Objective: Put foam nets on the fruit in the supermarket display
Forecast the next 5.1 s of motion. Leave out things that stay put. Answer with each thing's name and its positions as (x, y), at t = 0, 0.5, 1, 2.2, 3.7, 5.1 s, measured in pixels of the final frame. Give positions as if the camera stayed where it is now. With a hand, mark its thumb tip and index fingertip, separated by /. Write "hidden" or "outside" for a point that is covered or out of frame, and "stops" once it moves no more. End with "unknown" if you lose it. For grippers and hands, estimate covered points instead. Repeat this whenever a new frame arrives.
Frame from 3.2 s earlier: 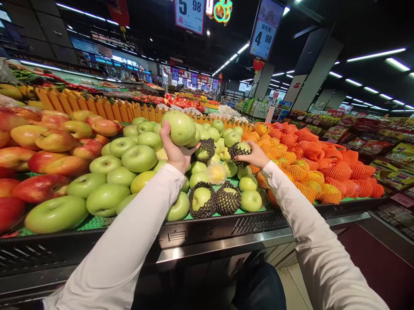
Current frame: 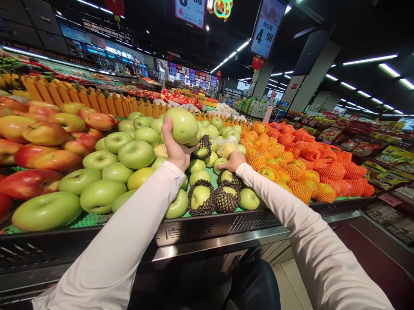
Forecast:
large green apple: (182, 127) (183, 127) (182, 128) (171, 124) (182, 128) (196, 135)
green apple in black net: (204, 147) (204, 147) (204, 147) (197, 149) (235, 158) (231, 160)
left hand: (165, 120)/(182, 118) (166, 117)/(184, 119) (162, 119)/(182, 118) (153, 119)/(172, 111) (168, 119)/(183, 120) (209, 143)/(191, 129)
right hand: (217, 167)/(229, 164) (220, 165)/(233, 164) (221, 184)/(229, 174) (201, 159)/(195, 142) (231, 154)/(230, 152) (226, 137)/(242, 125)

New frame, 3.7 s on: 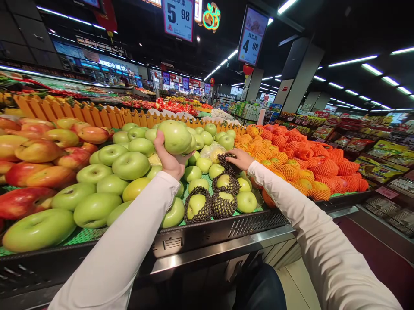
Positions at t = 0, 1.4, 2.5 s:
large green apple: (175, 137) (189, 143) (182, 154)
green apple: hidden (230, 139) (209, 170)
left hand: (159, 129)/(175, 129) (203, 150)/(183, 136) (197, 156)/(191, 149)
right hand: (226, 158)/(225, 157) (218, 142)/(234, 130) (209, 184)/(200, 166)

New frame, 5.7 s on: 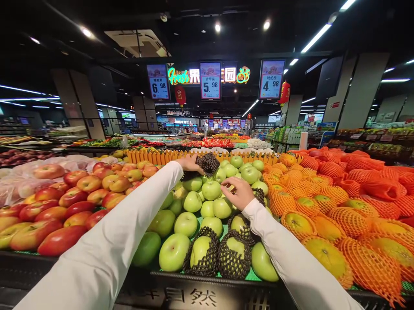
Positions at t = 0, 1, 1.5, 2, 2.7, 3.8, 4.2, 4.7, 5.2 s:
black foam net sleeve: hidden (222, 178) (216, 181) (227, 194) (225, 203) (225, 204) (224, 204) (223, 209) (224, 208)
right hand: (222, 188)/(221, 188) (229, 176)/(234, 167) (235, 170)/(227, 173) unknown

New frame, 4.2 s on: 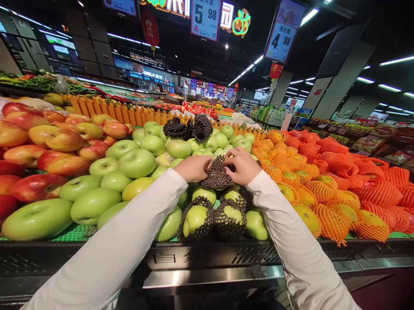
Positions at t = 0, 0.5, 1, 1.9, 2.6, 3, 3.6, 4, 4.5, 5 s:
green apple: hidden (222, 177) (220, 176) (220, 176) (229, 147) (228, 148) (216, 142) (227, 151) (233, 152) (226, 153)
black foam net sleeve: (218, 174) (218, 178) (218, 178) (218, 176) (226, 145) (223, 144) (216, 142) (227, 150) (230, 151) (224, 153)
left hand: (204, 175)/(210, 172) (205, 179)/(211, 175) (204, 179)/(210, 173) (209, 165)/(213, 161) (215, 137)/(211, 130) (228, 161)/(213, 114) (221, 157)/(209, 127) (224, 165)/(225, 137) (218, 143)/(218, 142) (214, 141)/(213, 143)
right hand: (223, 169)/(221, 169) (218, 181)/(215, 173) (224, 183)/(223, 168) (219, 182)/(218, 175) (234, 144)/(236, 139) (224, 151)/(232, 144) (236, 148)/(238, 131) (219, 154)/(237, 127) (235, 143)/(238, 128) (210, 171)/(221, 140)

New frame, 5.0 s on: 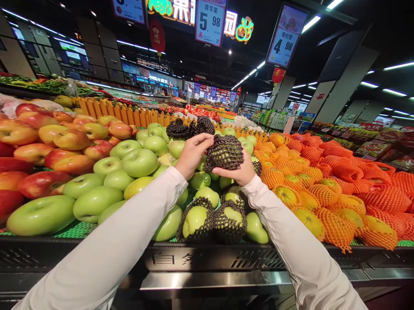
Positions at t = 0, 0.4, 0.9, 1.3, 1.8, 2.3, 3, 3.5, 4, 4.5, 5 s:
green apple in black net: (256, 166) (256, 166) (256, 166) (256, 166) (256, 166) (256, 166) (256, 166) (256, 166) (256, 166) (256, 166) (248, 175)
green apple: (227, 153) (226, 154) (247, 145) (248, 145) (245, 146) (247, 145) (243, 147) (221, 179) (210, 192) stops
black foam net sleeve: (226, 153) (225, 154) (245, 144) (245, 144) (243, 144) (245, 143) (241, 145) (219, 179) (208, 195) stops
green apple: (207, 197) (207, 197) (210, 198) (215, 163) (203, 142) (208, 146) (196, 147) stops
green apple: (201, 180) (201, 180) (201, 180) (201, 180) (201, 180) (201, 180) (206, 186) (200, 170) (198, 167) (205, 162) (222, 173)
left hand: (215, 141)/(215, 143) (217, 151)/(213, 154) (216, 211)/(211, 195) (221, 166)/(215, 157) (210, 146)/(201, 131) (208, 152)/(210, 135) (200, 196)/(209, 177) (201, 184)/(202, 163) (201, 174)/(198, 159) (210, 174)/(208, 155) (226, 185)/(228, 164)
right hand: (211, 172)/(223, 141) (213, 167)/(228, 145) (229, 147)/(253, 135) (229, 147)/(255, 136) (227, 149)/(253, 136) (231, 147)/(257, 136) (228, 149)/(250, 137) (219, 197)/(214, 173) (212, 207)/(203, 184) (217, 178)/(218, 170) (232, 171)/(239, 165)

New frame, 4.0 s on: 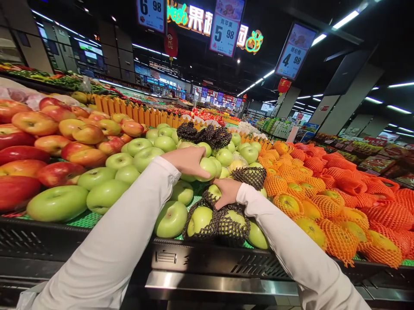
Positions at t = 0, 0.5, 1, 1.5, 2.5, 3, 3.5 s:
green apple in black net: (251, 177) (251, 177) (251, 180) (253, 171) (250, 173) (254, 172) (259, 171)
green apple: (206, 169) (213, 165) (228, 177) (226, 176) (226, 176) (233, 171) (229, 182)
left hand: (208, 176)/(205, 161) (217, 177)/(216, 158) (231, 189)/(234, 168) (225, 157)/(218, 150) (204, 144)/(209, 131) (204, 140)/(198, 126) (202, 147)/(194, 124)
right hand: (216, 209)/(208, 187) (223, 181)/(224, 173) (236, 175)/(244, 170) (248, 172)/(253, 161) (241, 178)/(247, 162) (224, 183)/(230, 163) (229, 197)/(222, 174)

